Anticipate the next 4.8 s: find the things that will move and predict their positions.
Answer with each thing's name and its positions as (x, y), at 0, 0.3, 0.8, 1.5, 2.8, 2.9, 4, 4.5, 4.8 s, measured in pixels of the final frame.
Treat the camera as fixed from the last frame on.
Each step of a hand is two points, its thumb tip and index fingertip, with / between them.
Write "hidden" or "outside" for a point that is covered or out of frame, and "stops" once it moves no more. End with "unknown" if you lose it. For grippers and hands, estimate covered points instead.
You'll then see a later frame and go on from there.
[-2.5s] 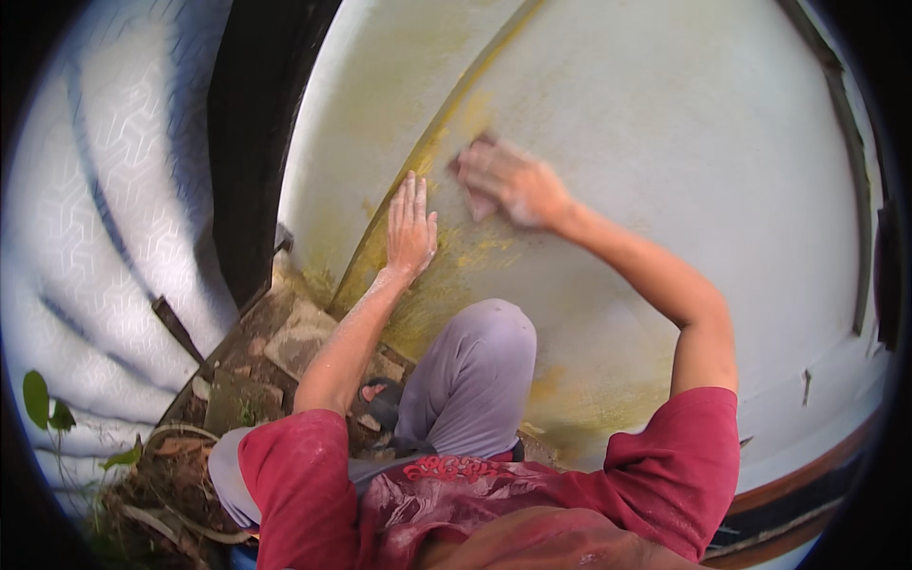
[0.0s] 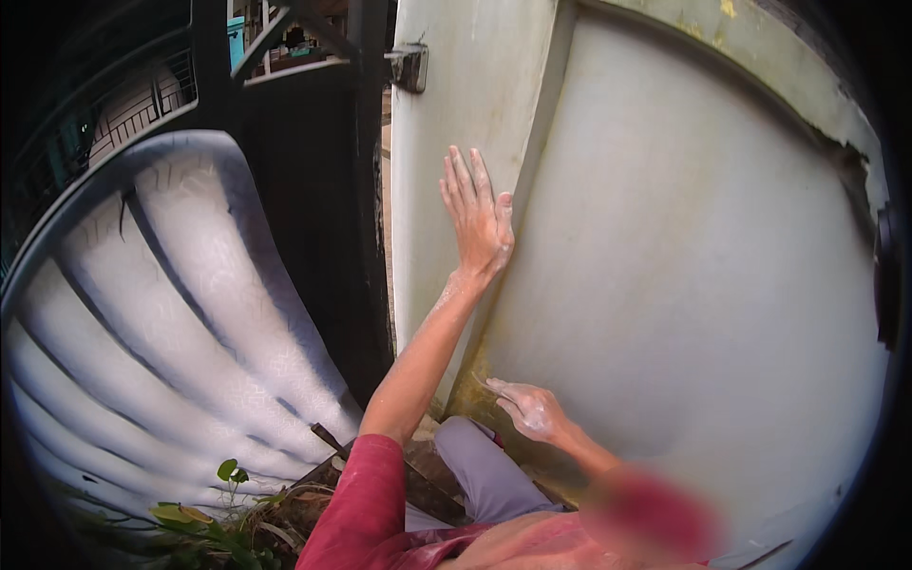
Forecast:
reddish-brown sandpaper sheet: (492, 389) (528, 345) (652, 110) outside outside outside outside outside outside
left hand: (508, 189)/(471, 146) (536, 118)/(487, 82) outside outside outside outside outside outside outside
right hand: (504, 399)/(495, 379) (540, 362)/(525, 334) (693, 150)/(649, 91) outside outside outside outside stops

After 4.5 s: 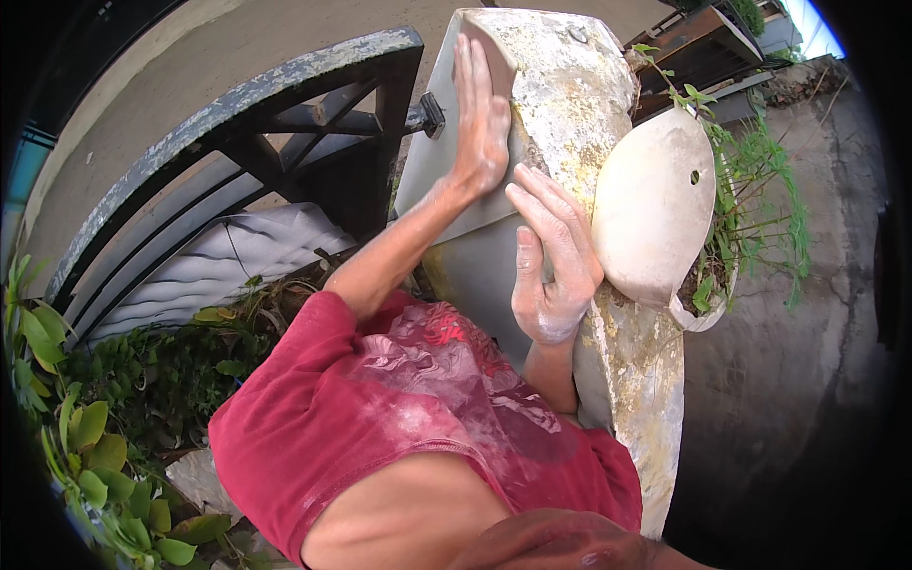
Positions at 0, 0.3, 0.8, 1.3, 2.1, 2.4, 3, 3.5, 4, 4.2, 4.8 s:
reddish-brown sandpaper sheet: (492, 64) (479, 28) (493, 69) (502, 154) (512, 166) (531, 165) (511, 94) (526, 177) (522, 202) (504, 128) (509, 110)
left hand: (514, 112)/(473, 53) (500, 85)/(464, 33) (506, 117)/(470, 61) (525, 169)/(484, 105) (526, 195)/(498, 135) (534, 182)/(512, 116) (530, 150)/(501, 84) (521, 172)/(499, 107) (523, 201)/(492, 139) (505, 145)/(479, 90) (525, 136)/(491, 82)
right hand: (523, 224)/(514, 186) (523, 225)/(515, 188) (524, 225)/(512, 189) (522, 226)/(509, 191) (544, 230)/(526, 201) (548, 251)/(533, 223) (529, 317)/(520, 295) (515, 347)/(508, 335) (552, 326)/(542, 309) (546, 324)/(546, 313) (542, 324)/(533, 311)

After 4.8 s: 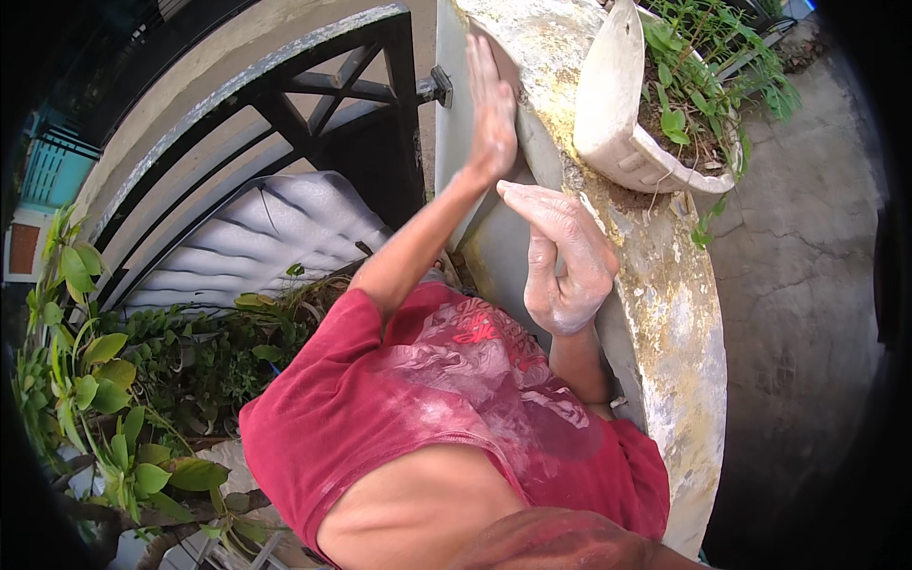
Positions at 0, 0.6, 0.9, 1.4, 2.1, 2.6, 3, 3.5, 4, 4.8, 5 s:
reddish-brown sandpaper sheet: (499, 61) (487, 53) (463, 17) (496, 94) (473, 32) (479, 71) (464, 1) (521, 54) (541, 156) (542, 133) (506, 59)
left hand: (514, 78)/(483, 43) (496, 78)/(467, 33) (472, 36)/(447, 9) (500, 102)/(475, 60) (484, 57)/(457, 25) (479, 79)/(457, 55) (475, 32)/(451, 5) (535, 103)/(506, 49) (549, 171)/(524, 113) (537, 140)/(508, 87) (521, 93)/(490, 44)
right hand: (534, 225)/(512, 195) (533, 205)/(514, 174) (543, 197)/(520, 169) (527, 247)/(537, 126) (586, 247)/(594, 129) (581, 235)/(585, 132) (574, 231)/(570, 136) (573, 231)/(565, 140) (592, 241)/(587, 152) (602, 250)/(595, 162) (599, 251)/(592, 164)

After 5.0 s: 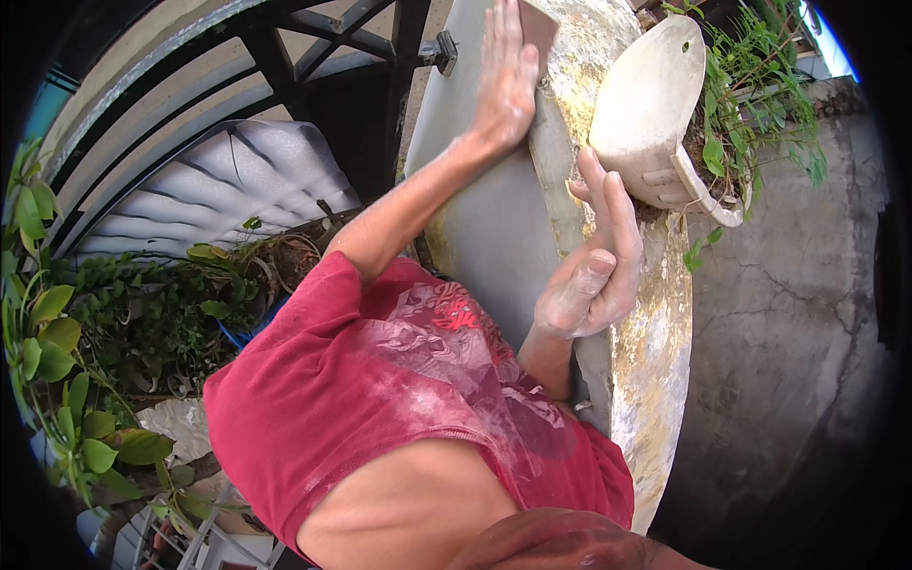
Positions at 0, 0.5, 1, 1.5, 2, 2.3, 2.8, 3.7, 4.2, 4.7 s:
reddish-brown sandpaper sheet: (530, 38) outside (512, 73) (521, 65) outside (522, 118) (483, 47) (516, 4) (534, 45) (556, 124)
left hand: (539, 77)/(517, 20) (517, 22)/outside (510, 72)/(489, 29) (517, 70)/(499, 23) (503, 24)/outside (521, 121)/(500, 69) (489, 67)/(469, 30) (526, 48)/outside (547, 92)/(520, 30) (553, 137)/(535, 71)
right hand: (609, 260)/(614, 169) (598, 250)/(600, 163) (585, 234)/(581, 160) (581, 236)/(580, 161) (578, 235)/(570, 167) (583, 243)/(580, 167) (581, 248)/(575, 174) (566, 239)/(555, 169) (561, 260)/(553, 184) (595, 303)/(589, 214)

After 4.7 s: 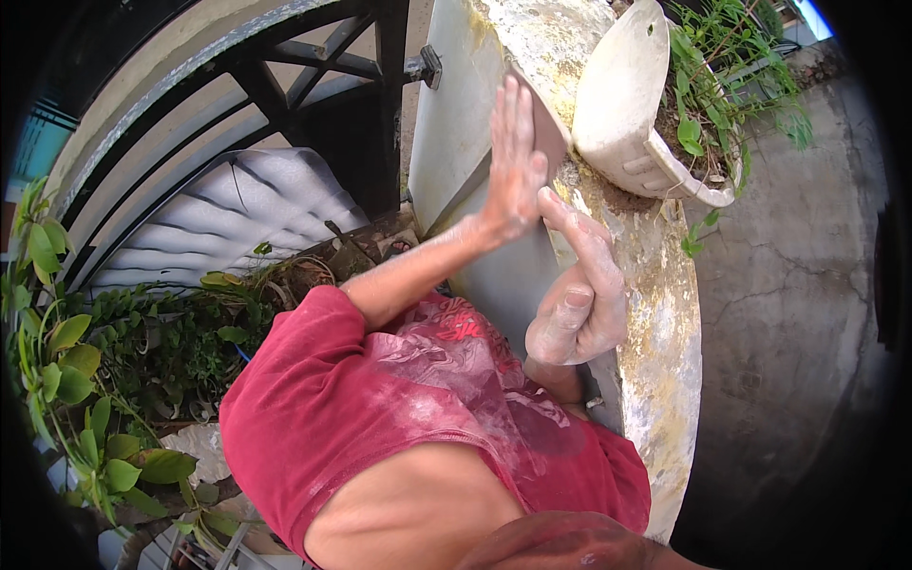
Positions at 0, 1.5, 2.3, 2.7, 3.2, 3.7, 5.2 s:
reddish-brown sandpaper sheet: (542, 125) (540, 196) (446, 6) (504, 22) (481, 33) (426, 33) (457, 22)
white planter with green plants: (648, 114) (648, 114) (648, 114) (668, 103) (650, 100) (665, 113) (743, 242)
left hand: (540, 139)/(515, 75) (568, 240)/(518, 136) (404, 33)/(412, 11) (474, 29)/outside (434, 40)/(421, 6) (380, 44)/(366, 9) (396, 24)/outside
right hand: (583, 302)/(571, 213) (589, 274)/(601, 208) (695, 246)/(739, 201) (680, 201)/(712, 151) (693, 196)/(698, 149) (728, 213)/(745, 171) (769, 354)/(752, 308)

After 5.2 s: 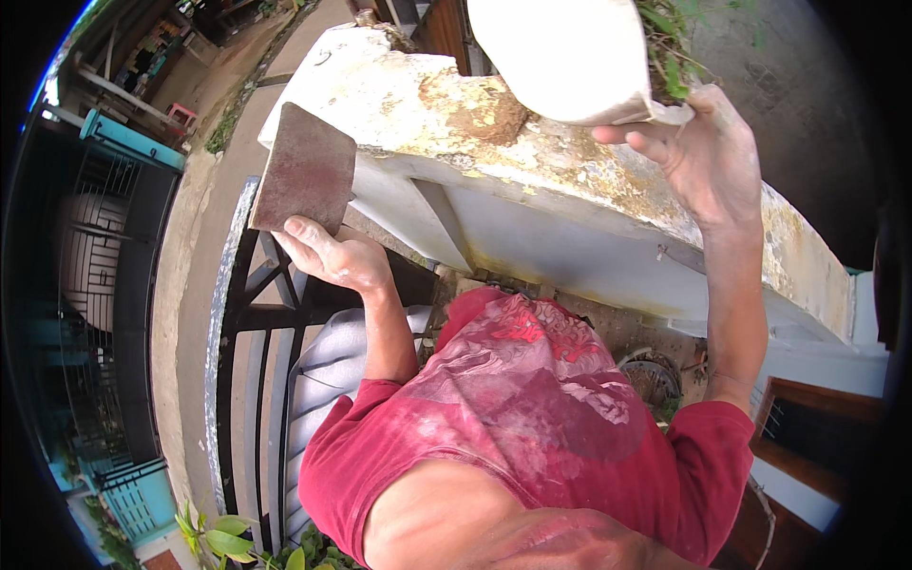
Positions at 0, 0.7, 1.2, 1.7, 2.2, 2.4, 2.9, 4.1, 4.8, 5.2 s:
reddish-brown sandpaper sheet: (305, 172) (698, 292) (625, 311) (596, 312) (635, 333) (681, 340) (785, 282) (487, 121) (434, 104) (518, 112)
white planter with green plants: (584, 50) (742, 383) (628, 401) (627, 388) stops
left hand: (282, 219)/(260, 201) (685, 272)/(686, 269) (628, 300)/(624, 298) (604, 305)/(595, 299) (637, 325)/(629, 324) (684, 334)/(676, 332) (549, 243)/(555, 224) (299, 272)/(308, 249) (294, 301)/(299, 280) (282, 299)/(287, 275)
right hand: (697, 80)/(645, 74) (735, 418)/(738, 400) (603, 404)/(604, 409) (609, 387)/(612, 395) (630, 363)/(623, 354) (690, 363)/(679, 321) (778, 305)/(782, 254) (533, 115)/(463, 122) (476, 96)/(409, 117) (283, 83)/(234, 93)

